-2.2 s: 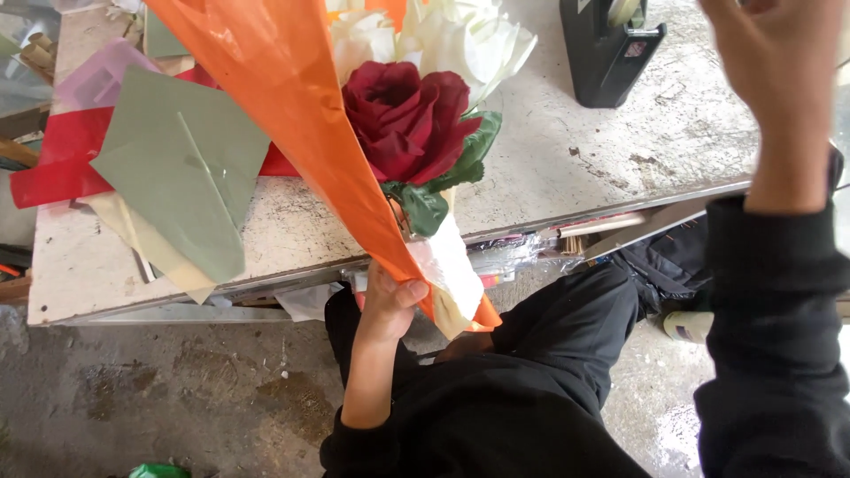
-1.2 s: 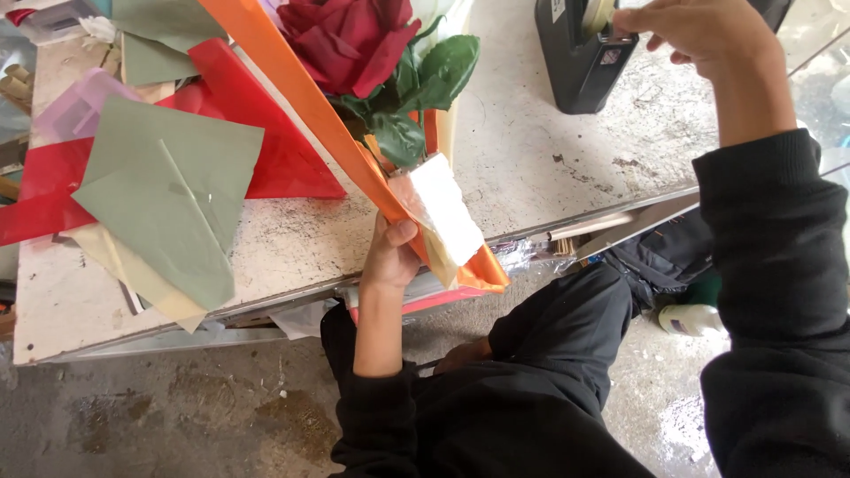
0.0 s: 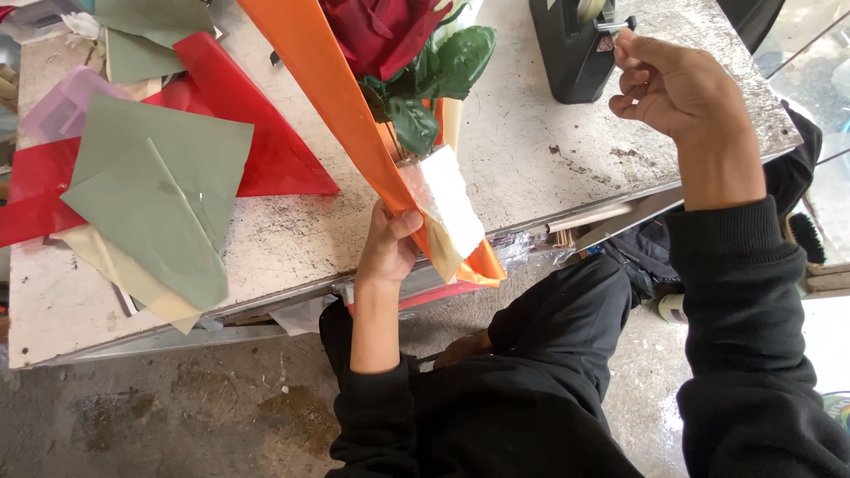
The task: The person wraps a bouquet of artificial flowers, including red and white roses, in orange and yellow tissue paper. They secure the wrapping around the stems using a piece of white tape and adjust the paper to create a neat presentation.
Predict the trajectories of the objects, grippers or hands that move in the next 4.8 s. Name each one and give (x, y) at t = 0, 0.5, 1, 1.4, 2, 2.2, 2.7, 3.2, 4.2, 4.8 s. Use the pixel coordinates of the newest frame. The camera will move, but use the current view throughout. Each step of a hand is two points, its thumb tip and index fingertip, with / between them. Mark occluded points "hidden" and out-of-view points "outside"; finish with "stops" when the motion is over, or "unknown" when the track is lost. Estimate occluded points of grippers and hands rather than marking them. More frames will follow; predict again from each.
flower bouquet in orange and yellow paper: (396, 86) (396, 88) (390, 84) (414, 82) (408, 78) (412, 82) (414, 81) (419, 83) (427, 85) (422, 81)
piece of clear tape: (612, 29) (608, 38) (585, 96) (568, 146) (433, 216) (430, 214) (438, 212) (438, 212) (444, 205) (450, 205)
left hand: (419, 216)/(425, 196) (418, 217)/(426, 189) (419, 217)/(427, 196) (437, 219)/(436, 201) (441, 213)/(429, 219) (442, 214)/(434, 212) (442, 213)/(435, 206) (443, 214)/(440, 203) (446, 215)/(444, 196) (446, 210)/(436, 198)
right hand: (619, 44)/(620, 46) (608, 56)/(603, 59) (583, 83)/(581, 95) (570, 142)/(568, 143) (438, 235)/(443, 218) (439, 226)/(443, 211) (447, 217)/(454, 213) (444, 216)/(452, 210) (451, 207)/(465, 206) (457, 208)/(461, 204)

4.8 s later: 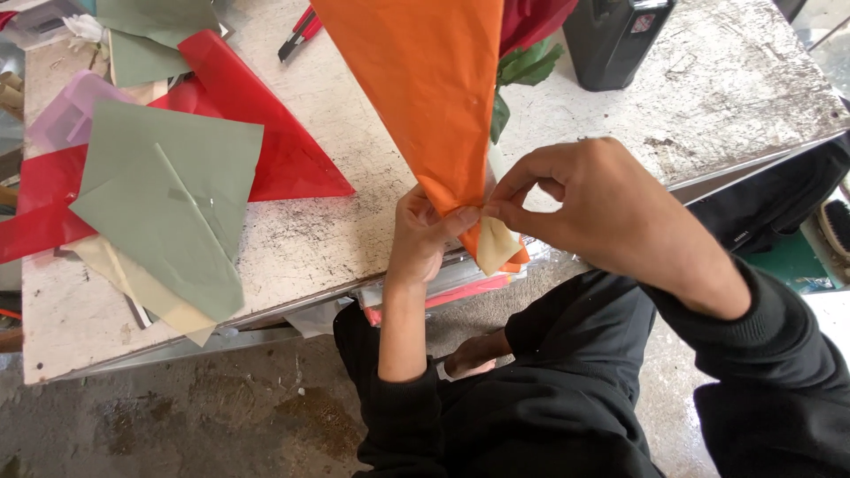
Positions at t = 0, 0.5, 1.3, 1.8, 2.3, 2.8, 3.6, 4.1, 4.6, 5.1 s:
flower bouquet in orange and yellow paper: (449, 73) (457, 76) (455, 76) (441, 77) (418, 78) (417, 81) (452, 78) (530, 67) (419, 74) (433, 69)
left hand: (475, 213)/(463, 200) (478, 214)/(470, 196) (473, 215)/(461, 203) (464, 216)/(455, 208) (454, 211)/(447, 207) (455, 211)/(451, 190) (469, 225)/(465, 217) (495, 257)/(489, 224) (526, 252)/(491, 263) (484, 250)/(478, 214)
right hand: (492, 212)/(495, 207) (489, 206)/(498, 205) (495, 215)/(521, 156) (492, 211)/(509, 155) (479, 204)/(510, 160) (513, 201)/(505, 182) (494, 192)/(519, 166) (480, 282)/(581, 186) (490, 291)/(629, 200) (489, 287)/(522, 189)

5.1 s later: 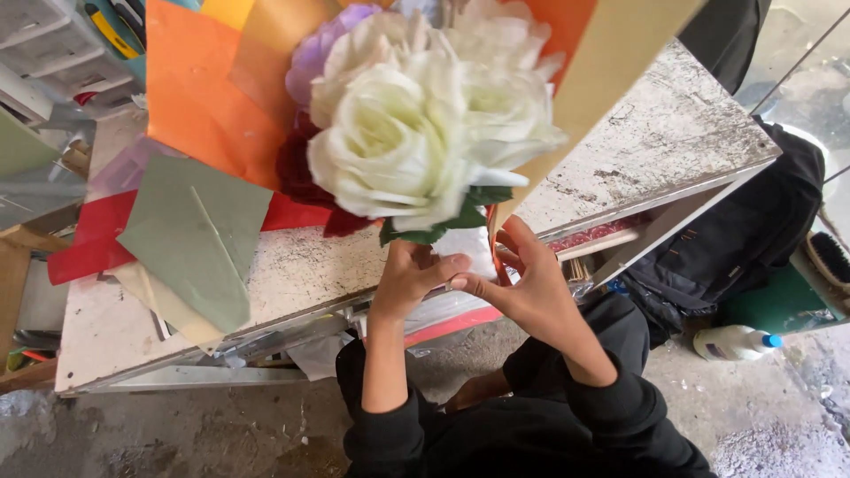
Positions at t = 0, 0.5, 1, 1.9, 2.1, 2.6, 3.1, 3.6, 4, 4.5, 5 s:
flower bouquet in orange and yellow paper: (405, 119) (437, 110) (418, 140) (407, 141) (397, 141) (386, 149) (389, 147) (389, 153) (384, 170) (368, 192) (381, 210)
left hand: (459, 267)/(453, 236) (411, 226)/(387, 186) (368, 214)/(372, 207) (184, 121)/(192, 206) (193, 118)/(203, 199) (228, 91)/(211, 120) (214, 83)/(198, 99) (337, 257)/(302, 237) (473, 299)/(432, 256) (439, 303)/(414, 278) (451, 328)/(409, 284)
right hand: (451, 285)/(477, 206) (442, 284)/(455, 239) (431, 306)/(446, 261) (429, 300)/(441, 271) (426, 299)/(433, 266) (421, 297)/(432, 269) (423, 297)/(439, 274) (416, 301)/(456, 285) (438, 323)/(449, 269) (561, 198)/(591, 127) (563, 120)/(572, 89)

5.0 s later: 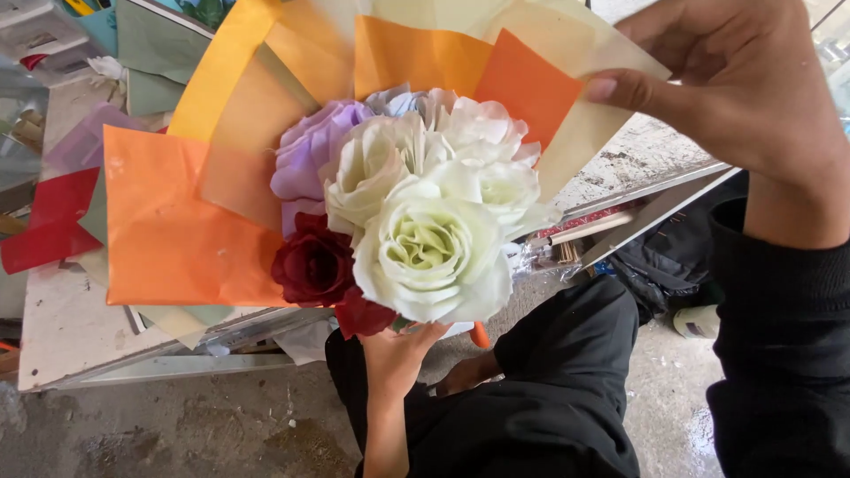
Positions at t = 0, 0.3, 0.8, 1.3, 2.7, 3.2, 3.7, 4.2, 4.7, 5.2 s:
flower bouquet in orange and yellow paper: (379, 189) (373, 184) (379, 190) (368, 194) (371, 187) (368, 188) (349, 165) (339, 145) (394, 82) (398, 89)
left hand: (452, 314)/(406, 268) (449, 309)/(405, 266) (451, 309)/(404, 265) (450, 319)/(393, 266) (453, 313)/(398, 267) (452, 311)/(403, 267) (445, 304)/(423, 292) (435, 285)/(416, 264) (440, 173)/(420, 186) (434, 153)/(413, 190)
right hand: (589, 89)/(600, 52) (604, 77)/(635, 50) (603, 94)/(619, 82) (597, 83)/(623, 78) (576, 66)/(614, 56) unknown

